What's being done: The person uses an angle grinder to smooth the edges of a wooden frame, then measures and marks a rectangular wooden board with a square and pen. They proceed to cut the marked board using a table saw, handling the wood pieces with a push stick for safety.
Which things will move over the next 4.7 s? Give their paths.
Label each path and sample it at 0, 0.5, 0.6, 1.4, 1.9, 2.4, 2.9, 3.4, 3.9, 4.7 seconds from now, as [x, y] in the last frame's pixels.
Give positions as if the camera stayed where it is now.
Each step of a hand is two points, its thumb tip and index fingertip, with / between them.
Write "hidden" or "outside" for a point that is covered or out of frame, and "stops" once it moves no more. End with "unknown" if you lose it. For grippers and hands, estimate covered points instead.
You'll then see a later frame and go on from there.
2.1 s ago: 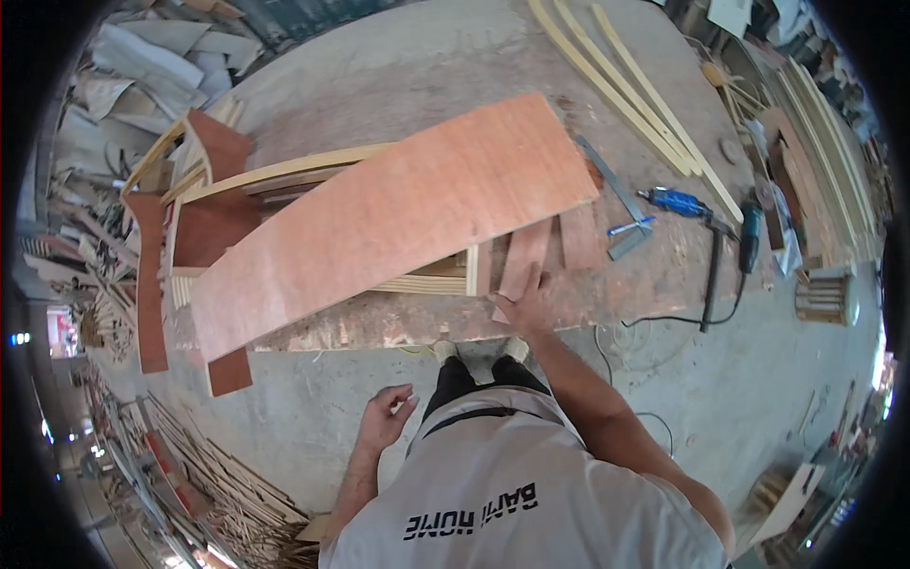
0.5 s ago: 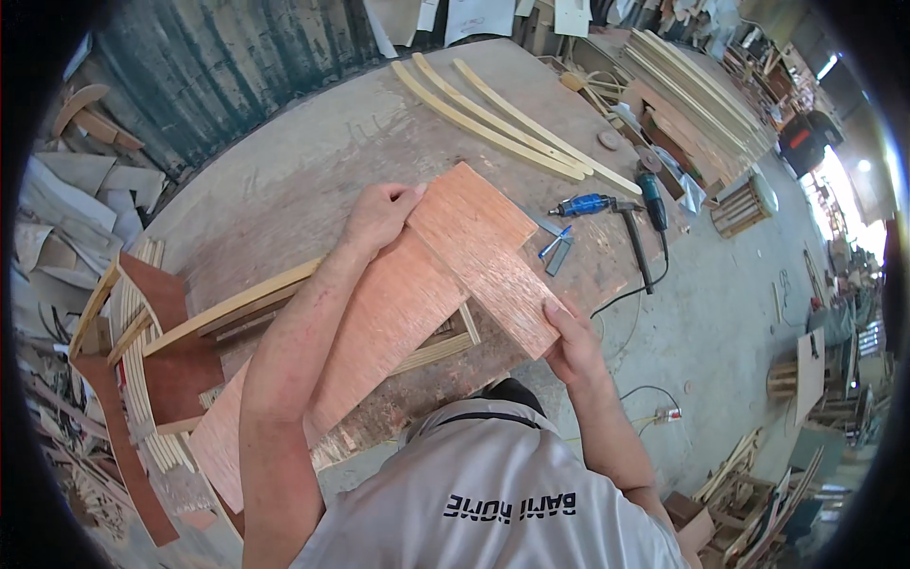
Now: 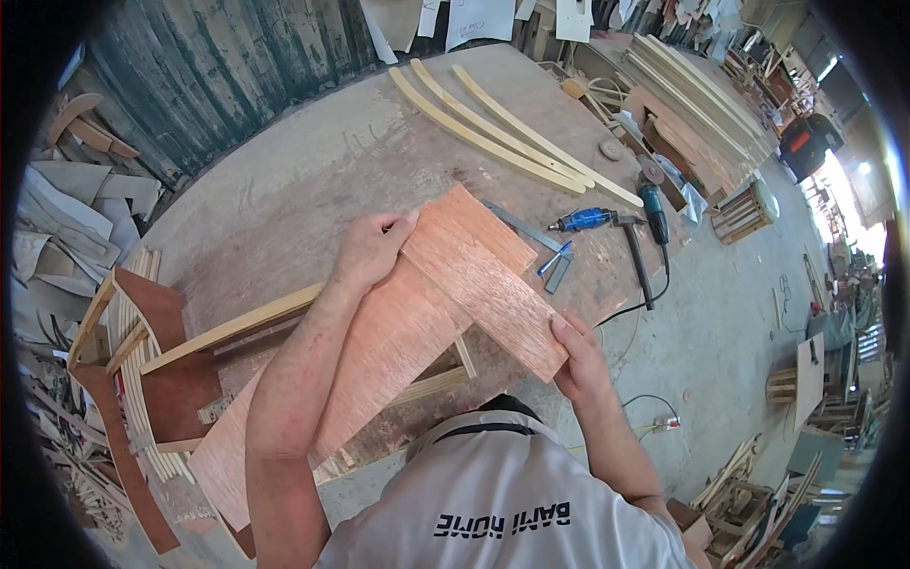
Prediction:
rectangular reddish plywood strip: [485, 294] [484, 296] [485, 297] [463, 295] [460, 287] [458, 286] [474, 301] [488, 301] [488, 302] [477, 308]
right hand: [556, 319]/[538, 312] [549, 327]/[544, 311] [547, 326]/[564, 293] [473, 333]/[514, 275] [471, 335]/[510, 276] [470, 340]/[512, 278] [533, 322]/[548, 279] [570, 349]/[552, 336] [569, 345]/[546, 343] [553, 348]/[530, 343]

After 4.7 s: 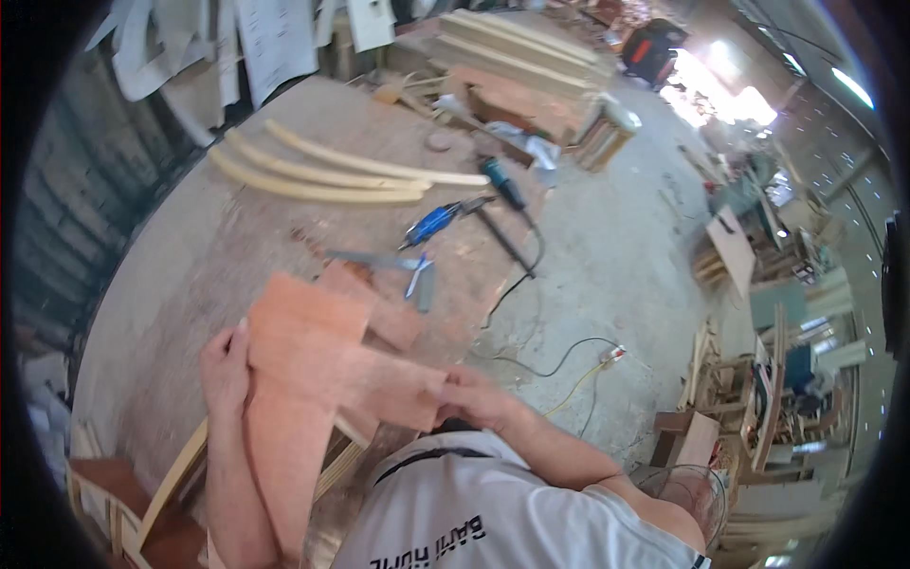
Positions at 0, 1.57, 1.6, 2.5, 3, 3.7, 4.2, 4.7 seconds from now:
rectangular reddish plywood strip: [348, 376] [235, 397] [224, 405] [280, 497] [266, 481] [266, 498] [314, 412] [360, 358]
rectangular reddish plywood strip: [378, 309] [378, 309] [378, 309] [395, 331] [434, 301] [417, 341] [384, 346] [384, 346]
left hand: [249, 322]/[253, 334] [168, 380]/[183, 352] [153, 392]/[170, 363] [246, 496]/[241, 474] [236, 487]/[233, 463] [219, 500]/[218, 476] [278, 424]/[272, 399] [249, 314]/[252, 311]
right hand: [435, 384]/[416, 384] [403, 390]/[394, 368] [407, 371]/[405, 352] [427, 345]/[408, 346] [500, 325]/[440, 331] [438, 370]/[428, 357] [432, 426]/[413, 405] [440, 382]/[428, 370]

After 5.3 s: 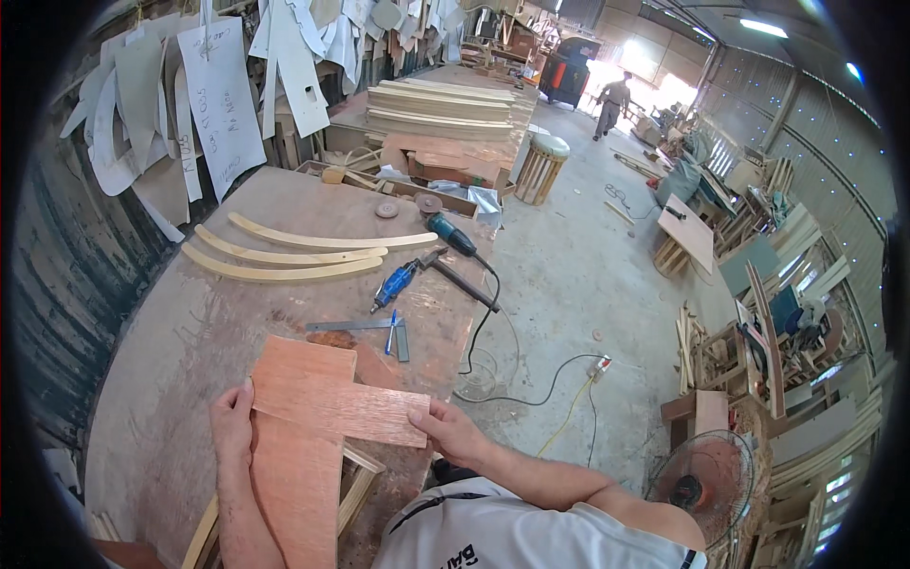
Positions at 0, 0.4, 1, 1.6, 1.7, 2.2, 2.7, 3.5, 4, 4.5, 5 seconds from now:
rectangular reddish plywood strip: [341, 408] [343, 407] [345, 409] [344, 402] [345, 401] [304, 353] [306, 359] [307, 358] [309, 357] [313, 355] [334, 328]
left hand: [246, 382]/[257, 390] [248, 384]/[257, 390] [253, 382]/[258, 389] [253, 381]/[260, 389] [251, 384]/[255, 391] [308, 434]/[286, 421] [314, 450]/[285, 427] [321, 446]/[287, 427] [318, 445]/[286, 426] [326, 448]/[293, 423] [339, 438]/[298, 399]
right hand: [412, 412]/[396, 406] [414, 415]/[398, 413] [428, 409]/[408, 416] [424, 409]/[407, 417] [423, 397]/[408, 404] [322, 261]/[324, 274] [327, 274]/[328, 288] [328, 272]/[330, 285] [343, 271]/[337, 285] [341, 264]/[338, 279] [372, 248]/[366, 258]

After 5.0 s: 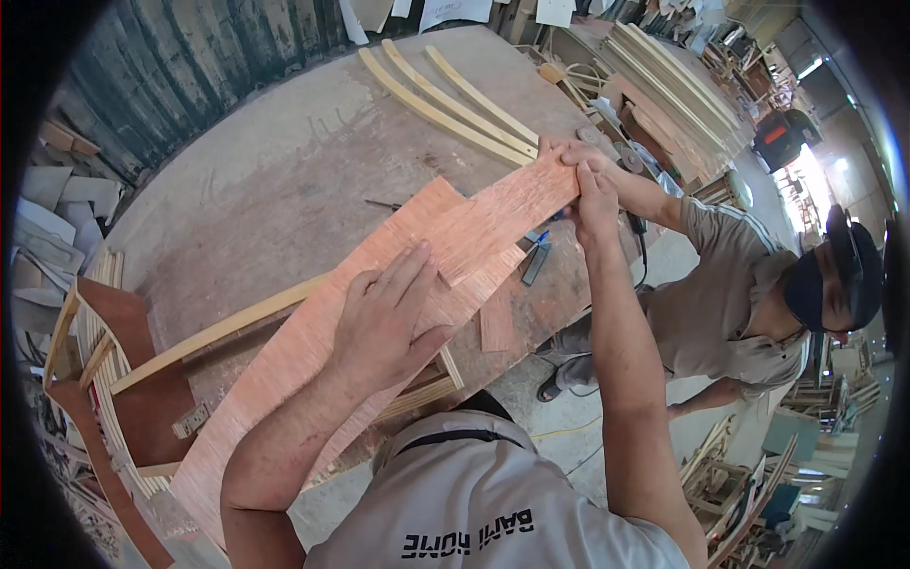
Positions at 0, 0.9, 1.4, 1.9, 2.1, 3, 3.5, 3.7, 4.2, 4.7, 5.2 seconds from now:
rectangular reddish plywood strip: [505, 213] [459, 298] [447, 323] [370, 474] [358, 553] outside outside outside outside outside hidden
rectangular reddish plywood strip: [496, 313] [496, 313] [496, 313] [498, 305] [486, 280] [399, 488] [276, 536] outside hidden hidden hidden
left hand: [440, 328]/[425, 261] [369, 229]/[369, 215] [349, 248]/[324, 218] [320, 516]/[305, 456] outside/[301, 549] outside outside outside outside outside unknown
right hand: [581, 164]/[567, 168] [519, 364]/[506, 347] [492, 408]/[487, 372] [489, 375]/[482, 358] [470, 311]/[497, 284] [428, 499]/[417, 483] [283, 543]/[280, 529] outside unknown

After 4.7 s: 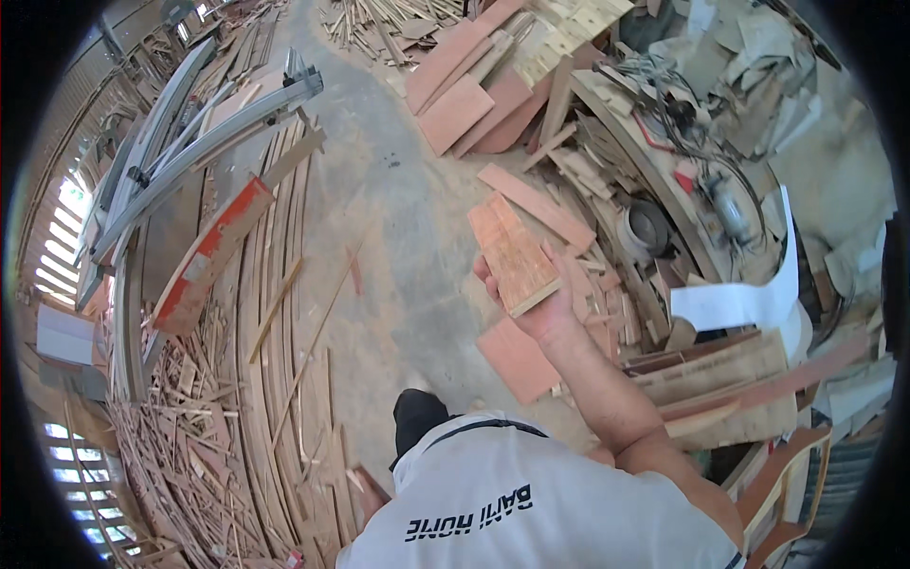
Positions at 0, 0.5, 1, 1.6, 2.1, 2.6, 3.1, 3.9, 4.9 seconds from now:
rectangular reddish plywood strip: [368, 485] [330, 197] [360, 62] [301, 71] [279, 67] [256, 73] [225, 101] [172, 194] [173, 180]
rectangular reddish plywood strip: [513, 255] [459, 94] [427, 28] [396, 14] [305, 16] [286, 40] [219, 78] [169, 120] [150, 146]
left hand: [356, 452]/[367, 457] [332, 168]/[332, 181] [349, 50]/[354, 55] [279, 61]/[285, 66] [262, 56]/[262, 65] [235, 70]/[241, 72] [223, 89]/[227, 94] [167, 182]/[174, 188] [166, 171]/[175, 174]
right hand: [546, 244]/[499, 240] [441, 125]/[465, 88] [409, 43]/[418, 24] [389, 9]/[388, 13] [305, 11]/[305, 13] [281, 36]/[284, 38] [216, 73]/[219, 74] [165, 112]/[164, 116] [143, 138]/[143, 143]

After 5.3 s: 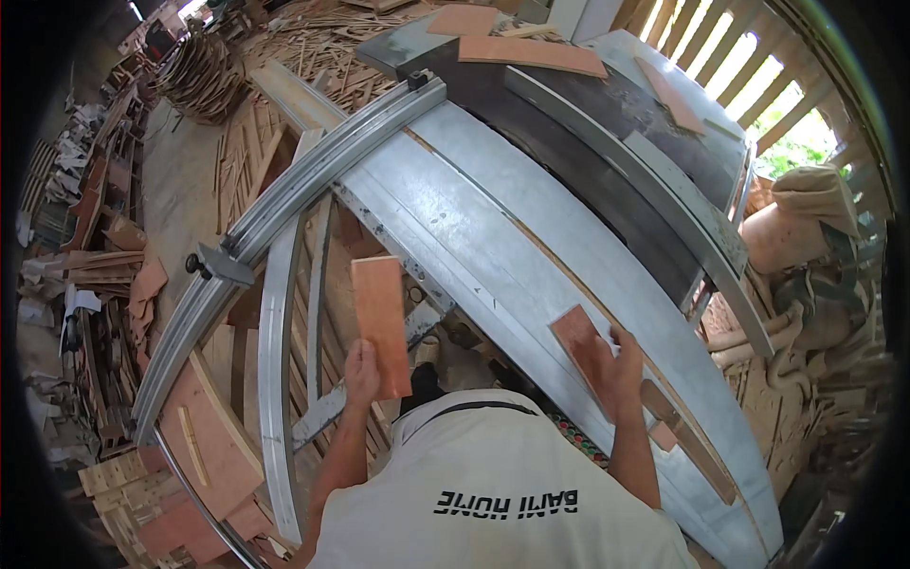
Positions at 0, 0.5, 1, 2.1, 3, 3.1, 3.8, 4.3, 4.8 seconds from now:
rectangular reddish plywood strip: [381, 326] [454, 247] [478, 170] [460, 195] stops
gray metal fence stop with black knob: [222, 265] [222, 265] [228, 292] [221, 312] [378, 149] [375, 156] [374, 160] stops
aluminum sliding saw table with crosscut fence: [533, 277] [533, 277] [501, 246] [518, 245] stops
left hand: [372, 342]/[380, 345] [411, 259]/[418, 249] [180, 258]/[174, 256] [197, 273]/[206, 280] [353, 151]/[346, 134] stops
right hand: [601, 340]/[611, 327] [453, 233]/[459, 216] [454, 164]/[458, 137] [253, 310]/[243, 264] [412, 149]/[410, 127] [411, 150]/[409, 126] [417, 146]/[416, 120] stops

